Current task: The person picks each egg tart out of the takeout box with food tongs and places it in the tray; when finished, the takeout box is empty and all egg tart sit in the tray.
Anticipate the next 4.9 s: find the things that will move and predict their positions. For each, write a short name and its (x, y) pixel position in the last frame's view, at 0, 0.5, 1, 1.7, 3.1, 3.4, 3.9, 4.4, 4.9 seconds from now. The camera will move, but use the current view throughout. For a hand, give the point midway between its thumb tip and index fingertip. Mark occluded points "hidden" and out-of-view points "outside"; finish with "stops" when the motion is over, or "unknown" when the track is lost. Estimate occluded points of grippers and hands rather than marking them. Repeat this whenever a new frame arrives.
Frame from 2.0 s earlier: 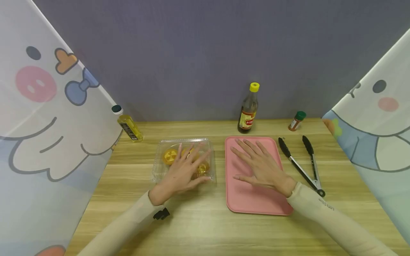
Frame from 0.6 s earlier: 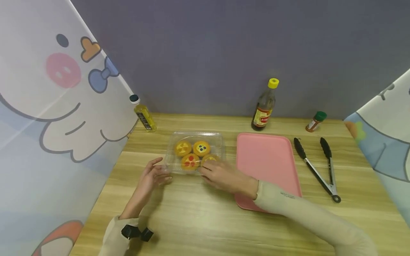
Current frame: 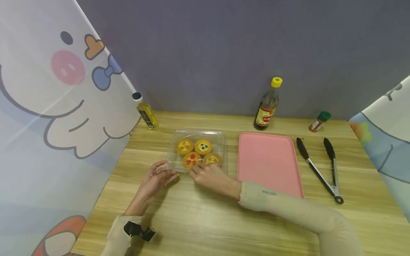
right hand: (193, 174) (192, 175) (188, 174) (185, 173) (184, 167) (183, 166) (182, 157) (193, 134) (217, 122)

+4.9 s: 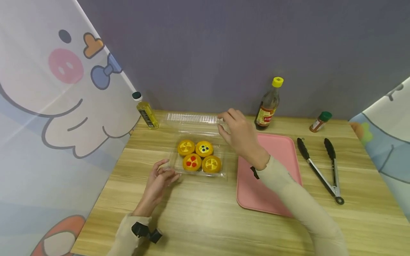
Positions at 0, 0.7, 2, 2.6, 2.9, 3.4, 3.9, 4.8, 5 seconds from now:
left hand: (168, 168) (166, 150) (167, 151) (168, 150) stops
right hand: (218, 121) (226, 123) (227, 126) (228, 128) (229, 128) (232, 128) (243, 133) (306, 149) (314, 153)

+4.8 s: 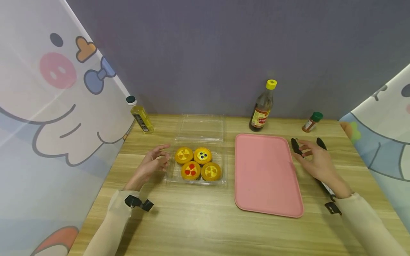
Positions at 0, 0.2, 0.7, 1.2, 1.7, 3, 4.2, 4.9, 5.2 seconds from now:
metal food tongs with black tips: (318, 170) (318, 170) (318, 170) (318, 170) (318, 169) (323, 160) (277, 152) (254, 152) (247, 152)
right hand: (301, 149) (308, 152) (319, 162) (328, 168) (326, 168) (329, 165) (284, 158) (259, 156) (250, 155)

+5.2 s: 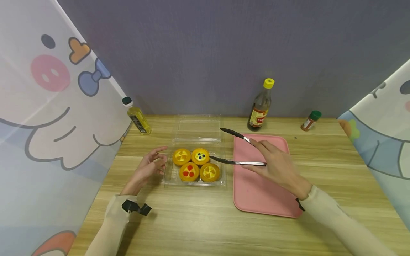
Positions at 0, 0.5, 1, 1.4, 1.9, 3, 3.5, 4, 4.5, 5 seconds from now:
metal food tongs with black tips: (245, 152) (235, 153) (229, 152) (226, 150) (226, 150) (225, 153) stops
right hand: (248, 155) (238, 155) (228, 154) (224, 152) (224, 153) (222, 156) (222, 157) (222, 156) (224, 160) (223, 159)

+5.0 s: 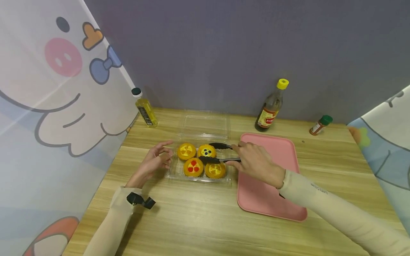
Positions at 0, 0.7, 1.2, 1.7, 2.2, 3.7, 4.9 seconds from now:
metal food tongs with black tips: (233, 153) (236, 154) (244, 153) (257, 150) (269, 149) (277, 152) (252, 151)
egg tart with blueberries: (207, 151) (207, 151) (214, 147) (227, 141) (241, 138) (251, 142) (252, 141)
right hand: (230, 158) (233, 157) (242, 156) (257, 154) (272, 153) (280, 155) (255, 155)

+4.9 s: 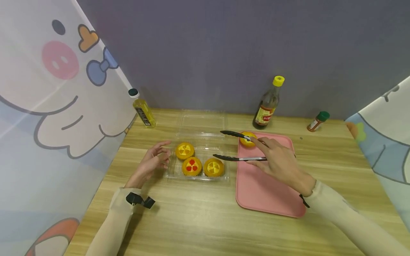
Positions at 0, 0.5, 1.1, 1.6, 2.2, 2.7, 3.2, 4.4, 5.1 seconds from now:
metal food tongs with black tips: (249, 149) (235, 152) (226, 155) (224, 158) (223, 159) (224, 155) (222, 156) (222, 157) (232, 153)
egg tart with red berries: (192, 166) (192, 166) (192, 166) (192, 166) (192, 166) (194, 165) (194, 165) (195, 163) (202, 155)
right hand: (252, 152) (239, 155) (227, 158) (223, 162) (222, 162) (223, 159) (221, 159) (222, 160) (233, 157)

